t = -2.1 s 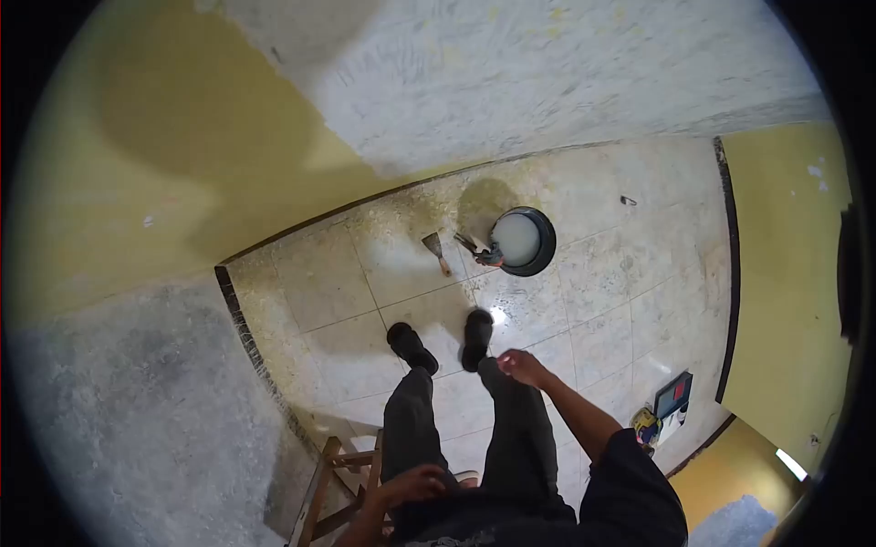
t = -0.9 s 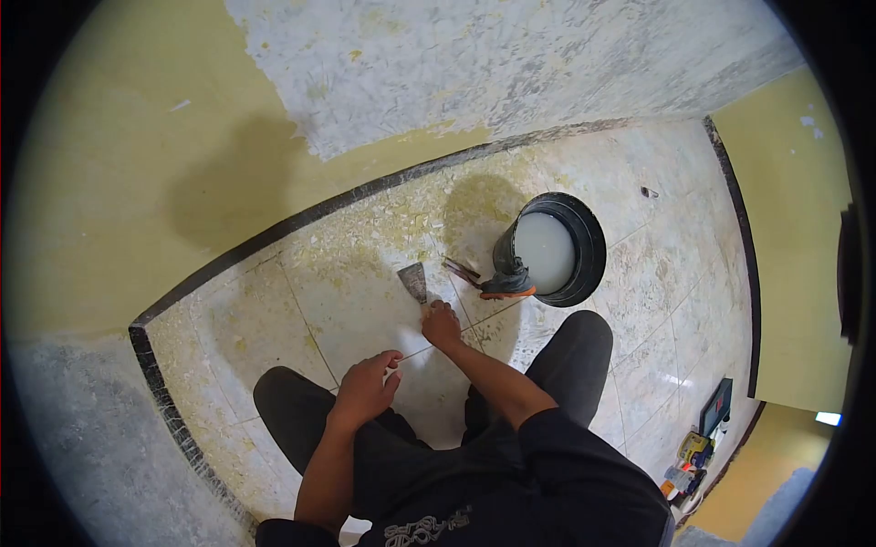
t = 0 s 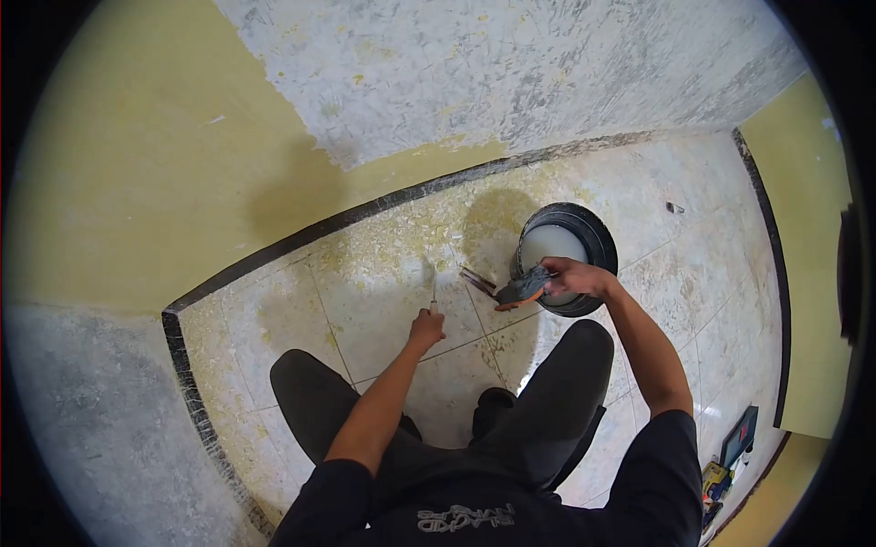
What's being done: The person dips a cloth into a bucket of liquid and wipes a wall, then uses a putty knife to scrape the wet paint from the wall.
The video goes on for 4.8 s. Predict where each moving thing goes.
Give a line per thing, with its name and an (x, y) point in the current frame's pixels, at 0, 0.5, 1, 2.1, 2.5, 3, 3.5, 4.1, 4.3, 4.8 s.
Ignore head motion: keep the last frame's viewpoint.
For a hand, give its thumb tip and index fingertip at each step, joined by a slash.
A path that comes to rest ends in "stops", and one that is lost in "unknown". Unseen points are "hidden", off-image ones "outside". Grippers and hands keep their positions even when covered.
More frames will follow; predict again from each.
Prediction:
putty knife with wooden handle: (431, 290) (454, 268) (529, 265) (519, 274) (399, 302) (394, 315) (409, 325) (393, 319) (390, 324) (292, 317)
dark gray cloth with orange trim: (526, 287) (574, 239) (550, 260) (547, 276) (557, 249) (568, 238) (541, 259) (558, 262) (551, 273) (561, 239)
left hand: (438, 320)/(428, 318) (434, 286)/(451, 295) (505, 287)/(497, 288) (496, 284)/(476, 275) (406, 312)/(400, 309) (396, 328)/(396, 329) (402, 341)/(401, 343) (399, 332)/(400, 332) (402, 335)/(404, 332) (347, 329)/(350, 332)
right hand: (550, 291)/(539, 282) (615, 219)/(605, 212) (551, 271)/(551, 268) (549, 287)/(549, 279) (577, 251)/(566, 234) (595, 237)/(581, 223) (535, 275)/(542, 259) (568, 254)/(562, 248) (547, 273)/(543, 271) (574, 251)/(572, 231)

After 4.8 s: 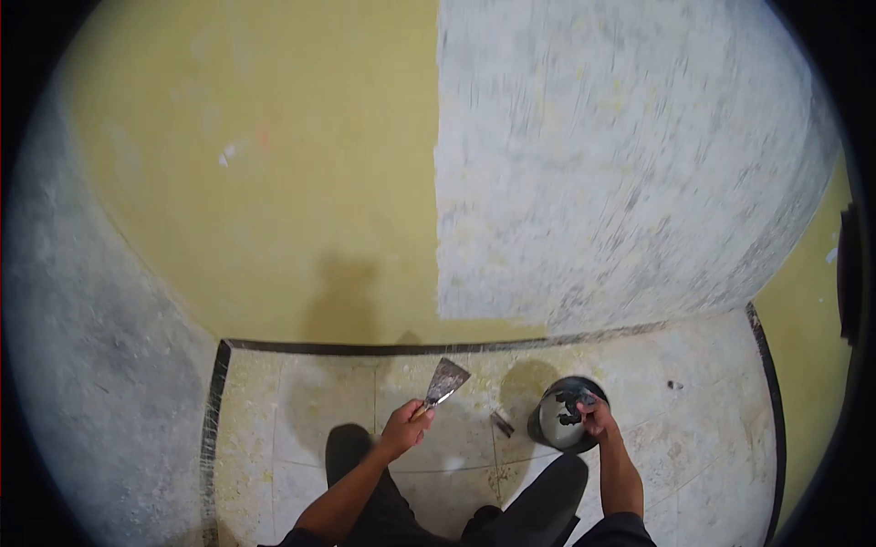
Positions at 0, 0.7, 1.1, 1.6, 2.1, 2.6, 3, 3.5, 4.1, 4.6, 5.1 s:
putty knife with wooden handle: (441, 387) (155, 130) (84, 148) (86, 197) (80, 308) (57, 341) (90, 233) (88, 281) (81, 274) (81, 234) (106, 303)
left hand: (433, 413)/(431, 416) (86, 225)/(87, 317) (60, 186)/(58, 216) (70, 227)/(66, 264) (70, 357)/(80, 404) (53, 374)/(60, 397) (72, 271)/(71, 295) (76, 318)/(84, 326) (64, 310)/(71, 336) (63, 266)/(68, 285) (94, 337)/(107, 349)

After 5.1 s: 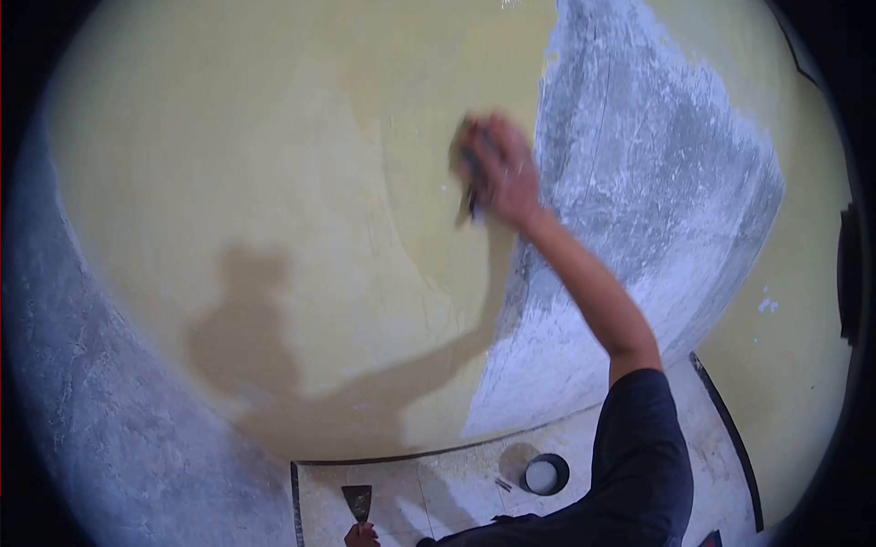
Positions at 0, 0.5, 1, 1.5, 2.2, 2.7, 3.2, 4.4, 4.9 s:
putty knife with wooden handle: (359, 507) (357, 521) (369, 506) (377, 506) (364, 505) (400, 519) (449, 524) (527, 417) (564, 215)
dark gray cloth with orange trim: (474, 164) (420, 248) (433, 371) (530, 73) (508, 52) (516, 393) (562, 480) hidden hidden
left hand: (368, 523)/(372, 523) (366, 537)/(369, 541) (374, 524)/(377, 529) (382, 522)/(387, 524) (370, 520)/(372, 524) (402, 535)/(403, 540) (454, 537)/(456, 544) (530, 461)/(520, 433) (402, 216)/(377, 162)
right hand: (467, 166)/(464, 137) (419, 250)/(405, 224) (431, 383)/(412, 376) (526, 69)/(526, 41) (505, 57)/(501, 29) (515, 400)/(507, 388) (566, 468)/(570, 467) (530, 435)/(518, 438) (575, 252)/(592, 208)

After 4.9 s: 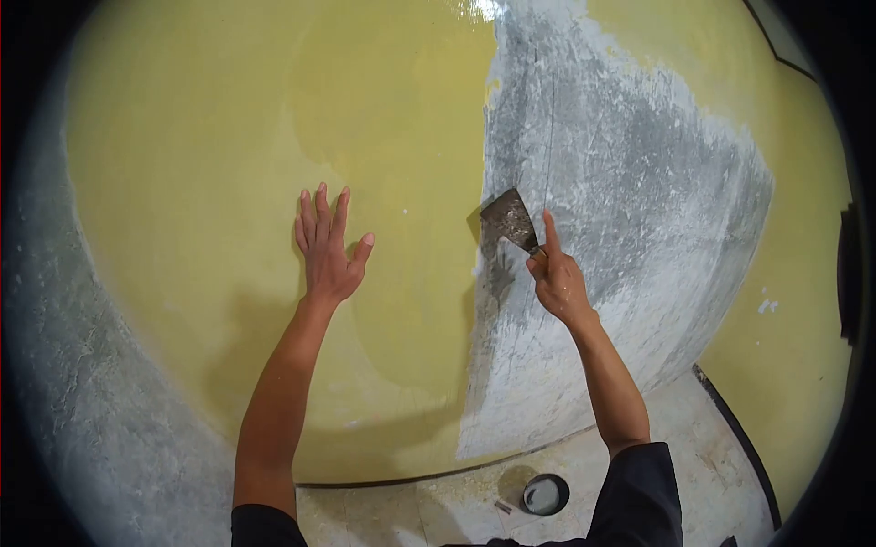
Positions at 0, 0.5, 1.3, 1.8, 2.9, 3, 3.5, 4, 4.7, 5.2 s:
putty knife with wooden handle: (516, 227) (525, 158) (502, 154) (514, 200) (520, 171) (514, 167) (524, 181) (512, 186) (498, 188) (496, 191)
left hand: (367, 235)/(343, 190) (376, 236)/(356, 200) (369, 235)/(356, 202) (367, 239)/(355, 205) (394, 209)/(383, 171) (394, 208)/(383, 170) unknown
right hand: (530, 261)/(542, 218) (541, 181)/(530, 149) (520, 180)/(509, 150) (531, 221)/(513, 192) (534, 193)/(526, 152) (533, 189)/(525, 147) (545, 200)/(523, 165) (538, 207)/(513, 179) (524, 208)/(499, 177) (536, 220)/(501, 186)

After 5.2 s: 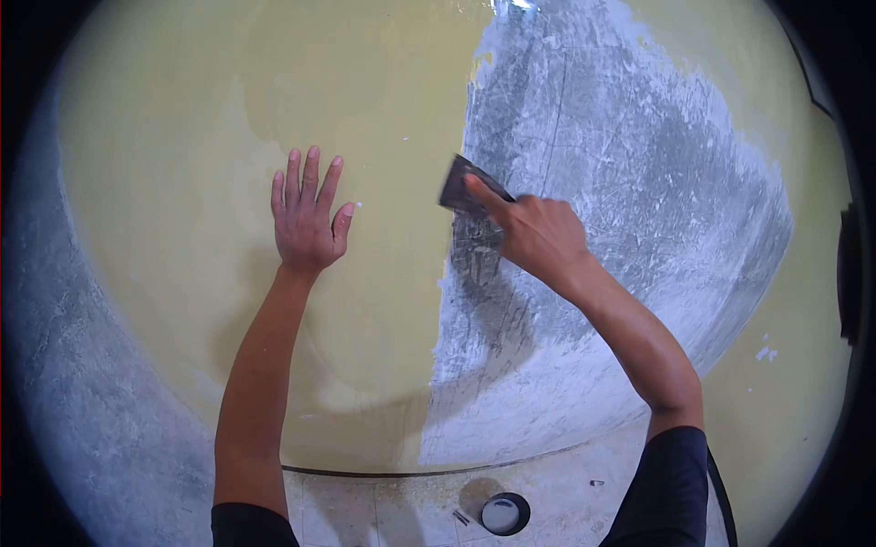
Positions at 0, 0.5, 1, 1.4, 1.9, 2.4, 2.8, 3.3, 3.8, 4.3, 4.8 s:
putty knife with wooden handle: (475, 191) (499, 212) (509, 173) (494, 170) (480, 170) (499, 151) (508, 95) (515, 78) (496, 69) (512, 98) (468, 102)
right hand: (521, 234)/(483, 185) (524, 244)/(509, 191) (482, 183)/(537, 198) (474, 181)/(529, 191) (461, 179)/(511, 190) (475, 158)/(528, 174) (491, 98)/(548, 122) (483, 84)/(553, 113) (471, 69)/(533, 107) (476, 107)/(546, 125) (447, 118)/(514, 133)

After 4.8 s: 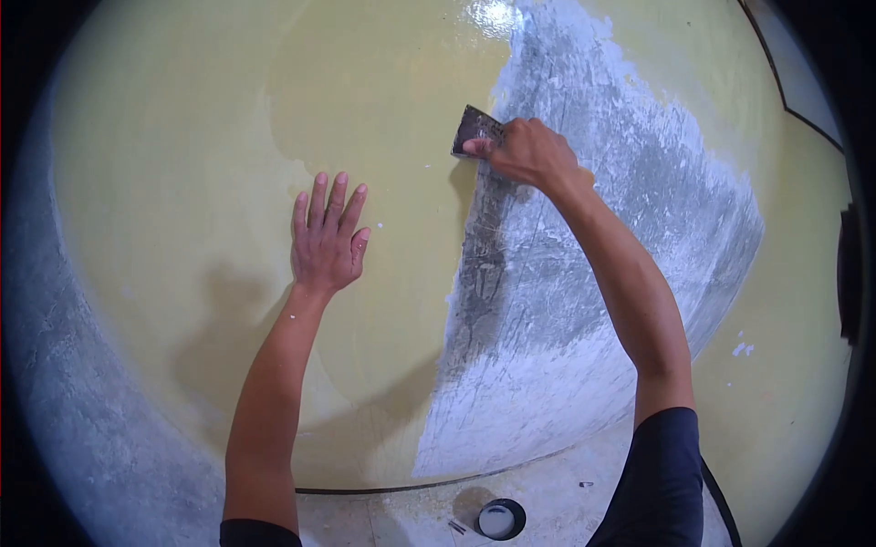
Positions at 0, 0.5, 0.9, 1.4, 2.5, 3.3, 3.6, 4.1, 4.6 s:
putty knife with wooden handle: (483, 135) (514, 414) (502, 407) (506, 231) (491, 242) (493, 257) (477, 257) (475, 264) (463, 254)
left hand: (363, 228)/(360, 185) (493, 127)/(482, 69) (430, 225)/(441, 181) (362, 251)/(359, 215) stops
right hand: (467, 150)/(520, 164) (509, 438)/(513, 415) (508, 419)/(504, 407) (503, 238)/(528, 248) (481, 244)/(511, 255) (486, 264)/(512, 270) (465, 262)/(493, 269) (464, 271)/(492, 268) (445, 257)/(477, 256)

